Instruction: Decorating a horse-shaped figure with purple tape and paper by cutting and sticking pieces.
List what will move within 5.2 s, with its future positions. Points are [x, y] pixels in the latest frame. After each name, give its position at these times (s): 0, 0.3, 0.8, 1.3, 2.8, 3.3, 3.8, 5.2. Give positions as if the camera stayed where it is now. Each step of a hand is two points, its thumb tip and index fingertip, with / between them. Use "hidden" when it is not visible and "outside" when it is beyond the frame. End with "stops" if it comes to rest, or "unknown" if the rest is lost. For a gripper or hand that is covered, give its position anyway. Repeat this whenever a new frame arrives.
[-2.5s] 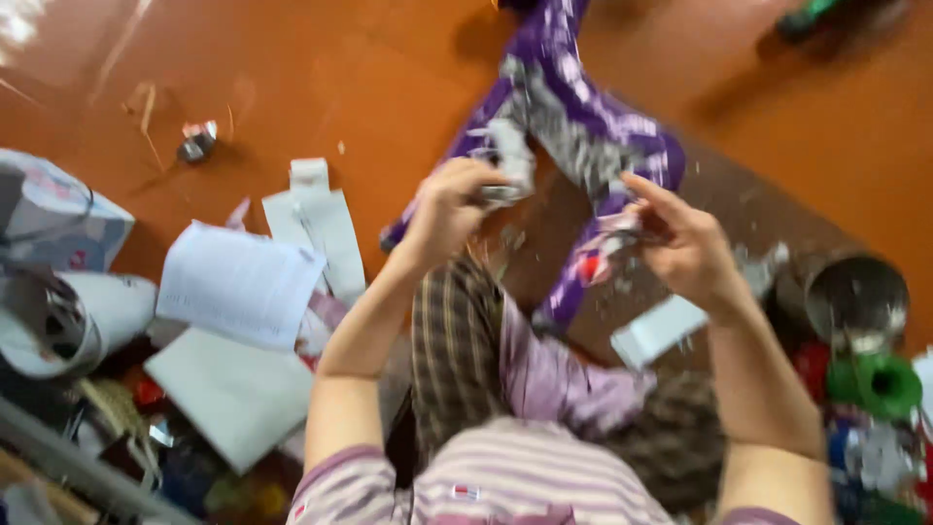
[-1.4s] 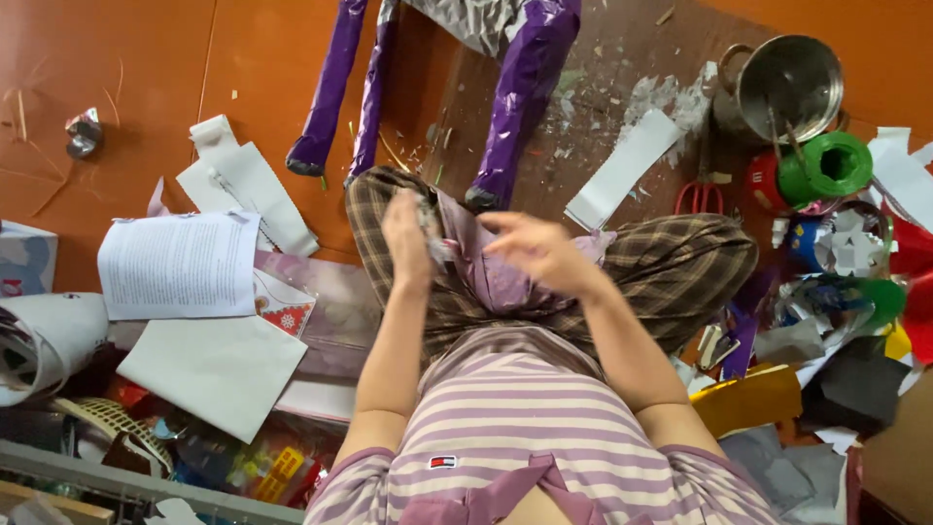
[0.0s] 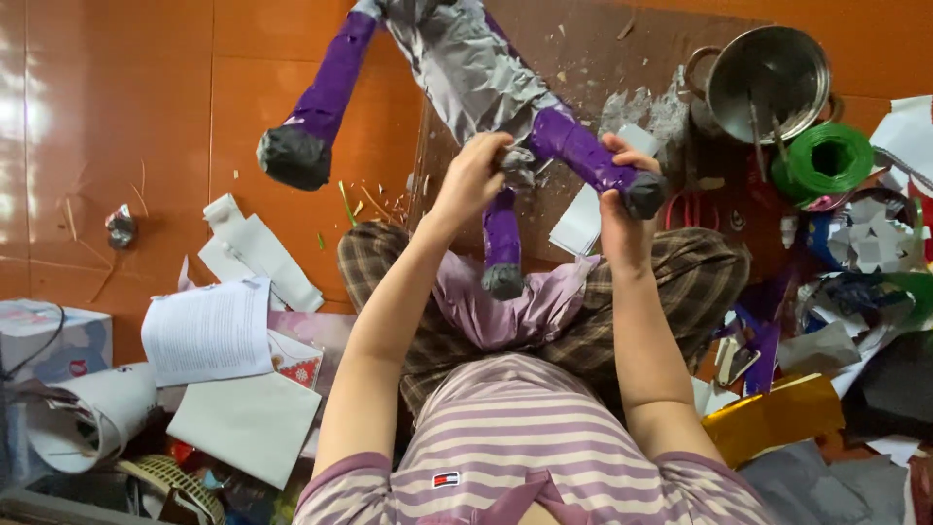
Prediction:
purple paper horse figure: [469, 73] [465, 69] [465, 68] [465, 58] [509, 151] [499, 141] [485, 151] [495, 156]
left hand: [498, 178]/[508, 146] [518, 146]/[523, 136] [516, 142]/[519, 143] [506, 137]/[512, 142] [279, 120]/[258, 108] [336, 183]/[329, 126] [442, 204]/[443, 171] [435, 224]/[406, 192]
right hand: [602, 193]/[616, 163] [595, 199]/[609, 169] [587, 197]/[601, 164] [580, 189]/[596, 153] [754, 148]/[737, 103] [753, 139]/[760, 83] [777, 133]/[778, 128] [874, 172]/[856, 170]

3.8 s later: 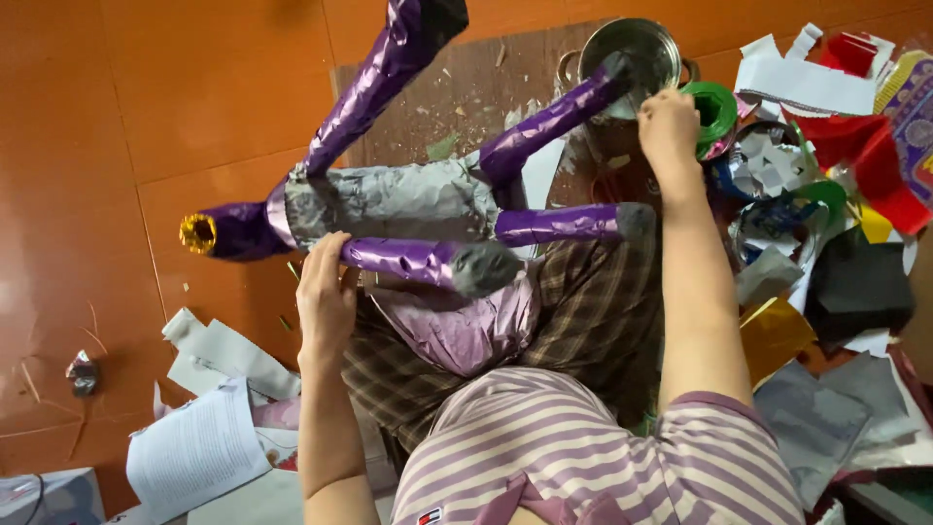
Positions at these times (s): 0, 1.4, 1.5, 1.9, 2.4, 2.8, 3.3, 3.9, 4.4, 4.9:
purple paper horse figure: [401, 201] [347, 254] [351, 252] [358, 225] [385, 189] [395, 193] [394, 199] [400, 198] stops
thin glue stick: hidden hidden hidden [228, 284] [227, 266] [237, 269] [242, 274] [243, 221] stops
left hand: [359, 264]/[348, 235] [357, 286]/[317, 266] [364, 282]/[323, 259] [348, 295]/[335, 273] [214, 263]/[206, 238] [219, 272]/[213, 255] [235, 289]/[215, 259] [238, 284]/[226, 271] [246, 276]/[234, 266] [249, 264]/[244, 275]
right hand: [641, 114]/[640, 109] [723, 125]/[710, 126] [521, 189]/[507, 171] [262, 239]/[265, 234] [267, 232]/[274, 230] [265, 241]/[272, 241] [273, 256]/[277, 250] [307, 221]/[302, 216] stops

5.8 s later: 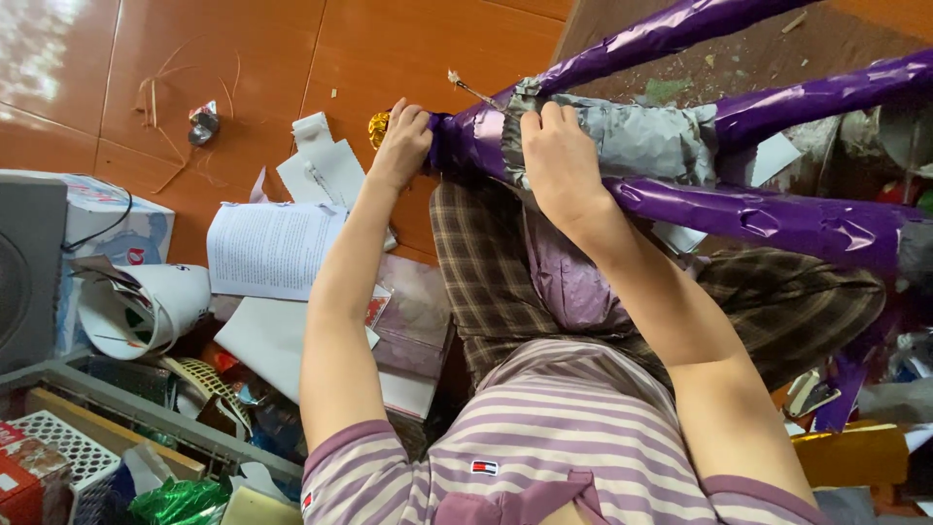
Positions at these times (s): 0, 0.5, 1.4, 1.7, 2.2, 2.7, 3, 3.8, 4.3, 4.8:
purple paper horse figure: [621, 144] [619, 146] [614, 150] [618, 149] [621, 151] [614, 154] [614, 149] [569, 148] [588, 154] [597, 164]
thin glue stick: [481, 95] [476, 119] [445, 131] [461, 127] [470, 89] [456, 108] [451, 117] hidden hidden hidden
left hand: [427, 131]/[426, 127] [419, 108]/[424, 103] [424, 122]/[421, 127] [428, 128]/[427, 124] [433, 150]/[427, 130] [414, 136]/[416, 115] [427, 148]/[416, 135] [348, 151]/[339, 122] [523, 217]/[532, 152] [547, 235]/[582, 203]
right hand: [539, 134]/[536, 126] [527, 143]/[526, 138] [473, 140]/[476, 143] [492, 148]/[499, 142] [536, 134]/[529, 123] [534, 162]/[519, 143] [531, 171]/[516, 143] unknown

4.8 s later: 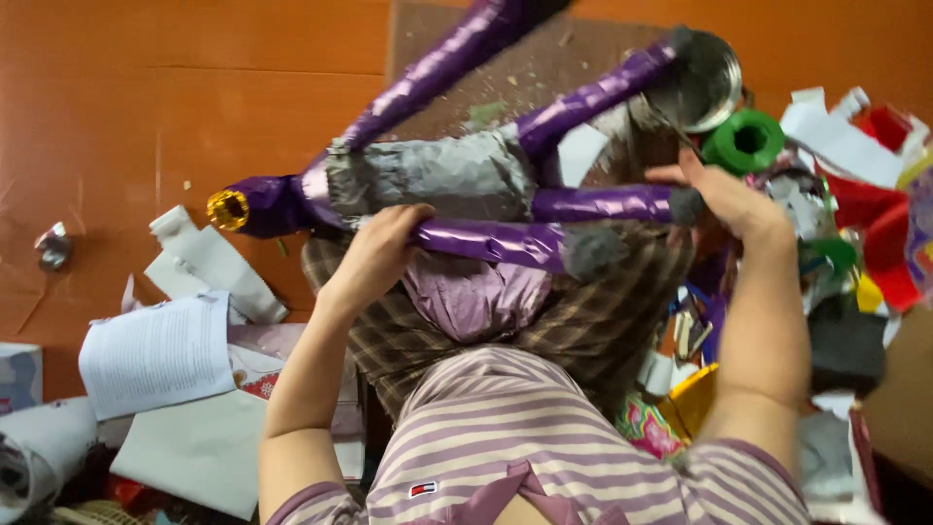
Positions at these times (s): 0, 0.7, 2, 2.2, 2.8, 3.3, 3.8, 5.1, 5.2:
purple paper horse figure: [434, 178] [362, 76] [275, 55] stops
long purple strip with white back: hidden hidden hidden hidden hidden [233, 309] [383, 279] [379, 275] [382, 282]
purple strip with white back: hidden hidden hidden hidden hidden [218, 309] [372, 291] [331, 281] [333, 284]
left hand: [412, 250]/[429, 212] [294, 139]/[290, 120] [248, 296]/[224, 305] [254, 294]/[217, 303] [264, 289]/[235, 293] [224, 316]/[223, 308] [413, 306]/[395, 286] [364, 267]/[367, 274] [361, 269]/[367, 274]
right hand: [690, 151]/[648, 176] [542, 187]/[526, 174] [462, 206]/[461, 195] [457, 208]/[458, 198] [450, 214]/[444, 205] [456, 204]/[453, 193] [384, 292]/[390, 269] [399, 273]/[399, 260] [396, 273]/[395, 265]

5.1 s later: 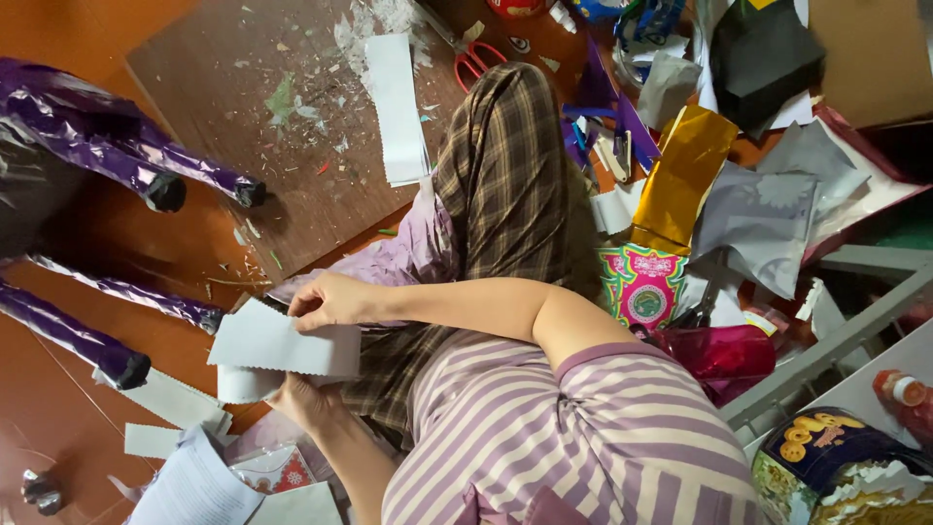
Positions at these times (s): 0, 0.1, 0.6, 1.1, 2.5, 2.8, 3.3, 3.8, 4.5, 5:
long purple strip with white back: [284, 343] [292, 347] [245, 282] [336, 359] [295, 400] [305, 388] [273, 386] [267, 382] [274, 394] [243, 380]
purple strip with white back: [248, 382] [252, 383] [258, 387] [249, 423] [137, 445] stops
left hand: [264, 348]/[281, 345] [263, 352]/[281, 345] [202, 411]/[205, 379] [224, 450]/[237, 421] [189, 504]/[169, 489] outside [156, 472]/[134, 375] [179, 408]/[132, 376] [183, 382]/[193, 355] [263, 338]/[264, 335]
right hand: [297, 330]/[288, 318] [292, 334]/[286, 327] [294, 282]/[279, 270] [317, 366]/[338, 369] [376, 341]/[366, 347] [338, 213]/[331, 211] [258, 362]/[221, 342] [269, 359]/[239, 335] [215, 352]/[171, 355] [153, 340]/[147, 365]

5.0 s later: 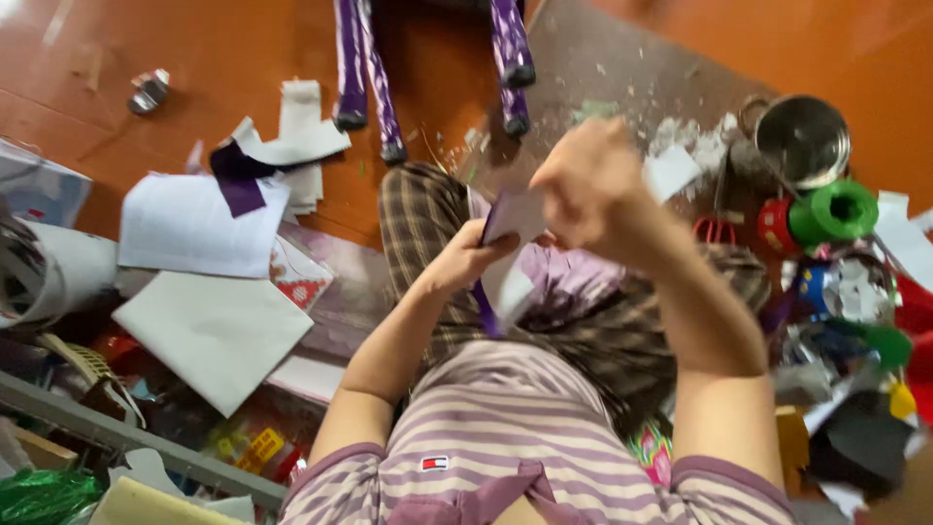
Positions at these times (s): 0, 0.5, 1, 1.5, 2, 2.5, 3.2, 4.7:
long purple strip with white back: [510, 248] [550, 192] [513, 207] [504, 203] [470, 261] [498, 250] [522, 252] [549, 228]
red-handled scissors: [716, 223] [716, 223] [716, 223] [716, 223] [716, 223] [702, 241] [699, 272] [562, 274]
left hand: [528, 242]/[532, 242] [517, 232]/[513, 240] [481, 204]/[530, 222] [506, 205]/[514, 207] [476, 201]/[492, 230] [507, 208]/[519, 198] [544, 205]/[540, 207] [502, 234]/[510, 248]
right hand: [554, 180]/[539, 185] [651, 116]/[660, 81] [516, 268]/[512, 265] [536, 267]/[523, 271] [660, 249]/[660, 256] [676, 252]/[691, 254] [662, 283]/[656, 288] [543, 271]/[544, 250]

